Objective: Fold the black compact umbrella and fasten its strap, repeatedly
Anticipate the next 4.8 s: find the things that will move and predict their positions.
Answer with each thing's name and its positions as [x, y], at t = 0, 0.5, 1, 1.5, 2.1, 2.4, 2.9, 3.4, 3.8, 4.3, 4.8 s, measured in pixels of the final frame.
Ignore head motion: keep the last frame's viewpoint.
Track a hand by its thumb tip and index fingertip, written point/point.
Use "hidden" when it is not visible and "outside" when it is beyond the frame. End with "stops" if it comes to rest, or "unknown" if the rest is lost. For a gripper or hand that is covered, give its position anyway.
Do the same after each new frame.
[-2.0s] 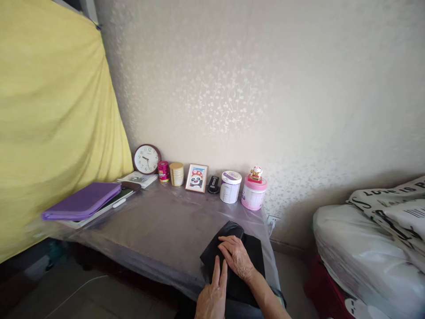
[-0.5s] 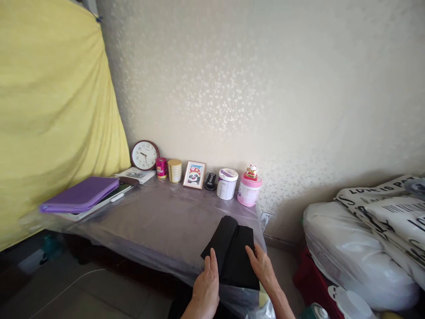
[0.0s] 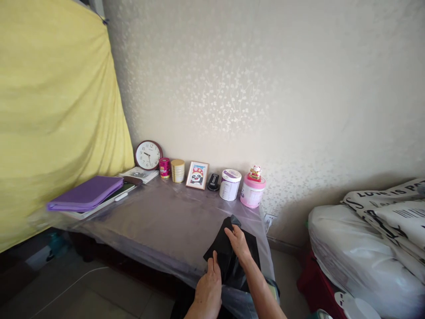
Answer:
left hand: [210, 294]/[216, 254] [212, 286]/[213, 254] [211, 288]/[222, 256] [209, 293]/[219, 254] [206, 291]/[218, 253] [205, 291]/[217, 253] [208, 298]/[217, 253] [210, 290]/[216, 258] [213, 287]/[215, 253] [211, 283]/[218, 251] [211, 282]/[210, 253]

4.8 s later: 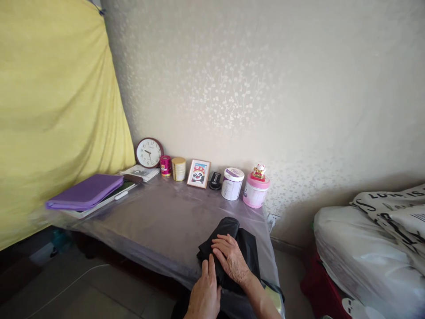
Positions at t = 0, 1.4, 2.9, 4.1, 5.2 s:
right hand: [216, 250]/[210, 249] [253, 243]/[250, 248] [222, 226]/[224, 222] [218, 252]/[210, 249] unknown

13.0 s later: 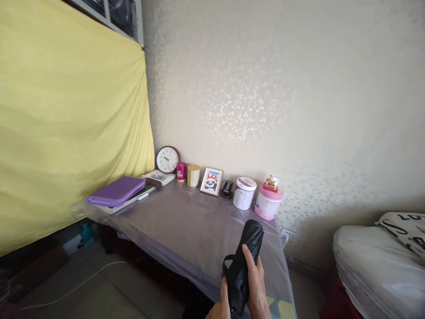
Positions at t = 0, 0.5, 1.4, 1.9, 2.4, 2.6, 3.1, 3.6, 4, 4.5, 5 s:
black compact umbrella: [243, 265] [243, 268] [244, 265] [245, 264] [239, 263] [239, 264] [239, 263] [236, 266] [237, 268] [235, 268] [239, 268]
left hand: outside/[223, 279] outside/[230, 277] outside/[225, 272] [241, 297]/[233, 264] [230, 290]/[227, 259] [230, 291]/[229, 256] [229, 294]/[235, 266] [227, 300]/[227, 263] [215, 312]/[224, 268] [214, 304]/[225, 267] [216, 302]/[224, 266]
right hand: [245, 249]/[242, 248] [243, 249]/[242, 249] [245, 253]/[241, 252] [246, 251]/[247, 250] [242, 259]/[247, 249] [242, 260]/[240, 256] [244, 266]/[243, 266] [235, 252]/[235, 250] [249, 253]/[247, 250] [237, 259]/[230, 256] [274, 278]/[272, 273]

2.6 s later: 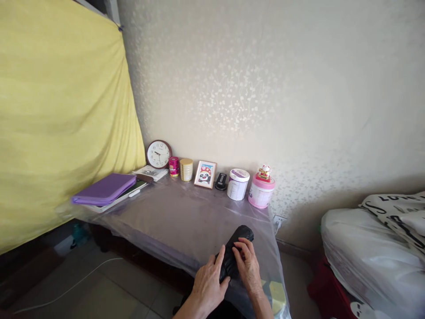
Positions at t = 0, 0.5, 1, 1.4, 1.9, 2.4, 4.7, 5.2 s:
black compact umbrella: [233, 252] [233, 251] [230, 254] [231, 256] [229, 256] [233, 256] [247, 238] [233, 236]
left hand: [225, 278]/[223, 245] [224, 280]/[230, 254] [222, 285]/[221, 252] [211, 298]/[218, 257] [209, 290]/[220, 256] [211, 289]/[219, 255] [224, 274]/[218, 290] [226, 265]/[227, 256]
right hand: [235, 248]/[234, 244] [237, 253]/[236, 254] [229, 241]/[229, 239] [242, 241]/[241, 238] [231, 248]/[224, 245] [267, 262]/[265, 258] unknown

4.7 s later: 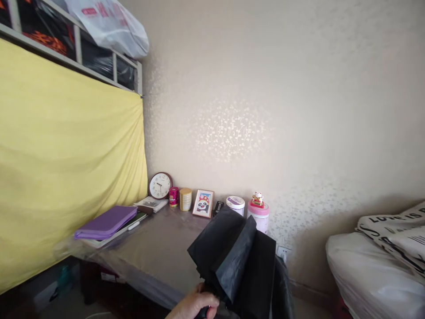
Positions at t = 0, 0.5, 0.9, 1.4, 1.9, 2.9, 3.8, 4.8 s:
black compact umbrella: [236, 261] [228, 266] [236, 277] [237, 285] [239, 291] [239, 287] [240, 292] [238, 286]
left hand: [215, 301]/outside [221, 301]/[223, 291] [221, 308]/[216, 284] [211, 318]/[217, 285] outside/[217, 284] outside/[222, 290] outside/[217, 290] outside/[214, 288]

